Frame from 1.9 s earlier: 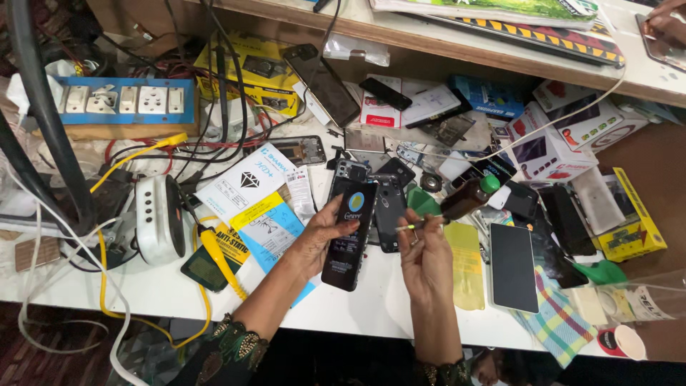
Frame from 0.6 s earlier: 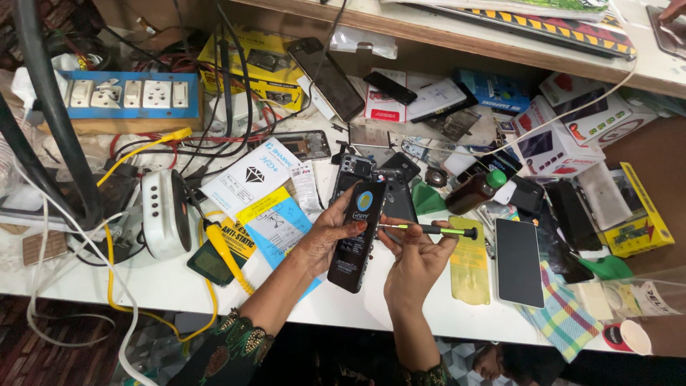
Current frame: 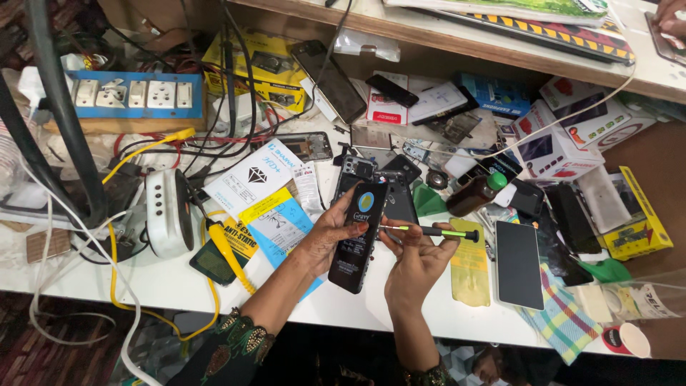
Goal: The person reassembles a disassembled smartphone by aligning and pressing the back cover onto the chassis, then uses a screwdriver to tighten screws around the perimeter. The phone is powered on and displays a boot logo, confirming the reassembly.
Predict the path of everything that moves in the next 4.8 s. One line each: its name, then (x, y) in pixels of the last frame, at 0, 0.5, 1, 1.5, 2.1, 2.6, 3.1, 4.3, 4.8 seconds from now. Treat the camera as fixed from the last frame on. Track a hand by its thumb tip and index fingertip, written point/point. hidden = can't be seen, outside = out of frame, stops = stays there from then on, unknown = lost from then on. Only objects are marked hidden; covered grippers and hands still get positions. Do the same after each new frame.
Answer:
smartphone with exposed battery: (358, 237) (358, 237) (359, 237) (360, 238) (361, 240) (361, 240) (361, 232) (358, 224) (357, 223)
green and black screwdriver: (432, 231) (432, 231) (433, 232) (433, 232) (435, 233) (434, 233) (453, 255) (419, 257) (405, 264)
left hand: (367, 230)/(366, 183) (366, 229)/(367, 183) (368, 229)/(367, 182) (370, 230)/(369, 183) (371, 231)/(369, 185) (370, 231)/(369, 183) (368, 218)/(362, 180) (359, 209)/(357, 174) (359, 208)/(357, 176)
right hand: (417, 228)/(434, 223) (416, 228)/(435, 223) (418, 228)/(435, 224) (419, 230)/(438, 224) (420, 230)/(438, 225) (419, 230)/(437, 224) (446, 248)/(459, 246) (408, 259)/(411, 253) (403, 263)/(409, 249)

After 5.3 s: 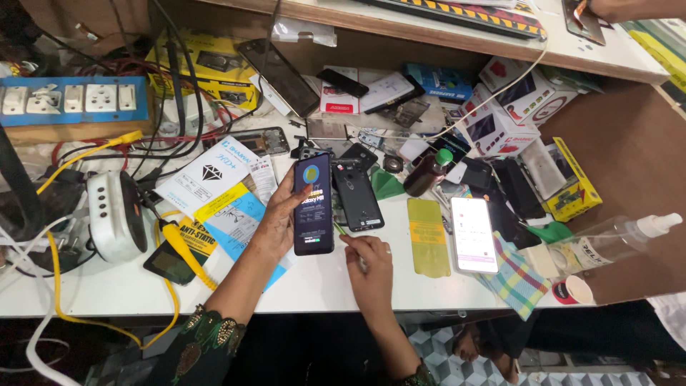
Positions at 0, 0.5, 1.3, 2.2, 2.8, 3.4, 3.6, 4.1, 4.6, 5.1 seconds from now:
smartphone with exposed battery: (313, 204) (311, 204) (323, 206) (320, 203) (286, 189) (292, 207) (291, 208) (298, 209) (309, 219) (314, 222)
black phone back cover: (357, 196) (357, 196) (357, 196) (357, 196) (357, 196) (357, 196) (357, 196) (360, 207) (360, 215) (358, 213)
left hand: (311, 187)/(308, 161) (310, 188)/(307, 162) (307, 190)/(305, 164) (309, 189)/(303, 160) (261, 173)/(314, 181) (259, 177)/(302, 175) (260, 177)/(303, 174) (288, 190)/(315, 188) (309, 209)/(327, 195) (319, 216)/(332, 197)
right hand: (348, 253)/(342, 236) (338, 252)/(340, 238) (361, 243)/(359, 239) (327, 229)/(326, 220) (307, 228)/(309, 210) (384, 213)/(383, 208) (382, 211)/(384, 205) (395, 223)/(390, 215) (383, 235)/(378, 229) (381, 237)/(376, 236)

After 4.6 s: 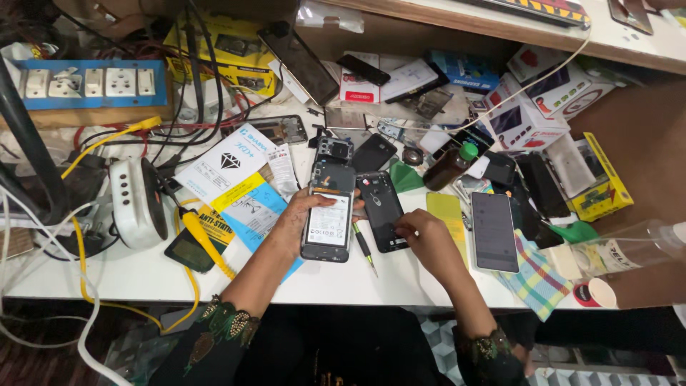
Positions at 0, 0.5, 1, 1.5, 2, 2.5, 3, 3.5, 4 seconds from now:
smartphone with exposed battery: (329, 212) (333, 215) (333, 214) (336, 215) stops
left hand: (329, 202)/(348, 188) (339, 210)/(353, 191) (344, 210)/(353, 188) (347, 207)/(353, 189) (353, 216)/(362, 199) (354, 216)/(362, 200) (357, 218)/(360, 202) (353, 212)/(360, 198) (350, 209)/(358, 192)
right hand: (404, 232)/(399, 225) (401, 233)/(396, 231) (400, 229)/(401, 224) (402, 220)/(391, 212) (386, 180)/(383, 176) (374, 181)/(378, 168) (366, 184)/(371, 172) (373, 178)/(370, 162) (415, 142)/(400, 138)

